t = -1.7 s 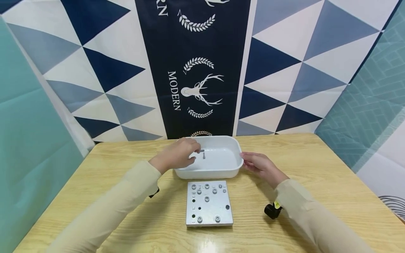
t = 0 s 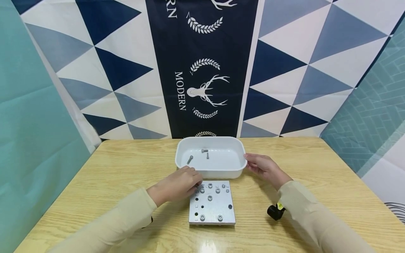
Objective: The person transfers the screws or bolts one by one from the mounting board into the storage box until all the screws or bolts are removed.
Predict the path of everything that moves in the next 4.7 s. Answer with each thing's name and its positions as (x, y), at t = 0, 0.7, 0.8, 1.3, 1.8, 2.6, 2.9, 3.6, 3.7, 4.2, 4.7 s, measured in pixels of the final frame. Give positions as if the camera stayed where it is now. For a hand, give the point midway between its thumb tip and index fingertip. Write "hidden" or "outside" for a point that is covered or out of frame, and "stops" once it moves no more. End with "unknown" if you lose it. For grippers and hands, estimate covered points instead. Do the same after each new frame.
silver socket-head bolt: (197, 186) (198, 184) (198, 184) (199, 183) (199, 181) (201, 165) (202, 160) (203, 147) (202, 145) (202, 139) (202, 140)
left hand: (205, 187) (206, 186) (206, 185) (205, 184) (206, 182) (209, 166) (210, 159) (210, 145) (210, 144) (210, 141) (211, 141)

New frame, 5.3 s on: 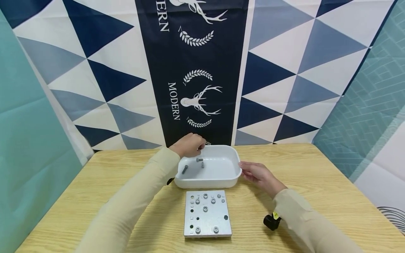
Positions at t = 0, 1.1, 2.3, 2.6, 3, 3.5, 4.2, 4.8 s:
silver socket-head bolt: (199, 150) hidden (191, 160) stops
left hand: (207, 150) (205, 165) (214, 206) (215, 208) (215, 207) stops

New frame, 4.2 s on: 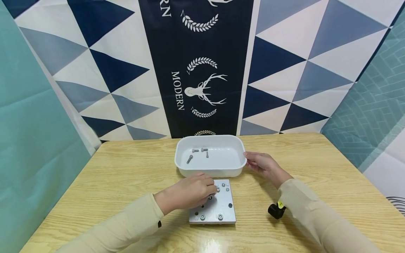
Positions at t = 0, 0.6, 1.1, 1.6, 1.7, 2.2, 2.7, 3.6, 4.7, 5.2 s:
silver socket-head bolt: (210, 197) (209, 197) (210, 197) (211, 194) (211, 191) (209, 178) (207, 168) (203, 152) (210, 135) (215, 136)
left hand: (219, 195) (219, 195) (218, 195) (219, 192) (219, 191) (216, 178) (215, 168) (211, 151) (213, 138) (217, 141)

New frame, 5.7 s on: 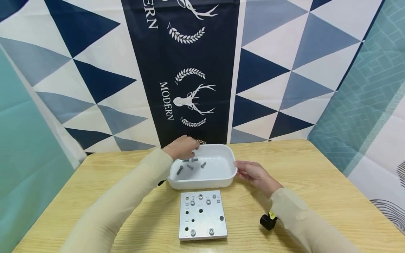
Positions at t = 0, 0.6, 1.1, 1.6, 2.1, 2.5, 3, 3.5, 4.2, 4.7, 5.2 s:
silver socket-head bolt: (201, 197) (201, 197) (201, 197) (201, 196) hidden hidden hidden hidden (198, 191) (194, 179) (190, 168)
left hand: (202, 152) (198, 167) (204, 182) (208, 196) (210, 199) (210, 197) (210, 198) (209, 196) (202, 190) (199, 180) (195, 169)

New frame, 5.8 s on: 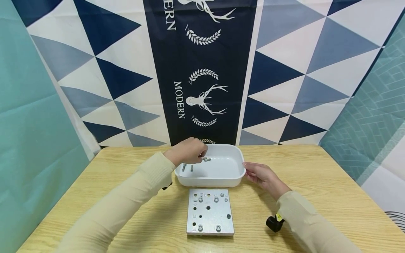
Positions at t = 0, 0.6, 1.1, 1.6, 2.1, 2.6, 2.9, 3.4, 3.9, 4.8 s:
silver socket-head bolt: (201, 156) (203, 152) (203, 150) (202, 149) (204, 149) (203, 165) stops
left hand: (207, 159) (209, 155) (209, 152) (206, 151) (210, 150) (213, 152) (217, 161) (225, 179) (236, 210) (235, 217)

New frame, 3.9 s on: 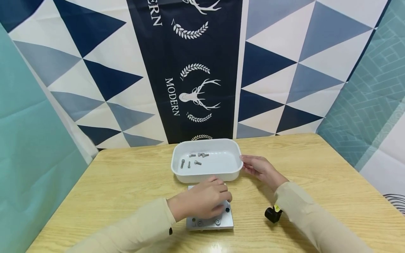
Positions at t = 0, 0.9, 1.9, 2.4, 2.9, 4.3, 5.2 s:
black bolt: (227, 209) (227, 211) (229, 211) (228, 210) (226, 206) (215, 176) (211, 155)
left hand: (233, 204) (232, 211) (233, 211) (232, 208) (230, 204) (222, 176) (219, 157)

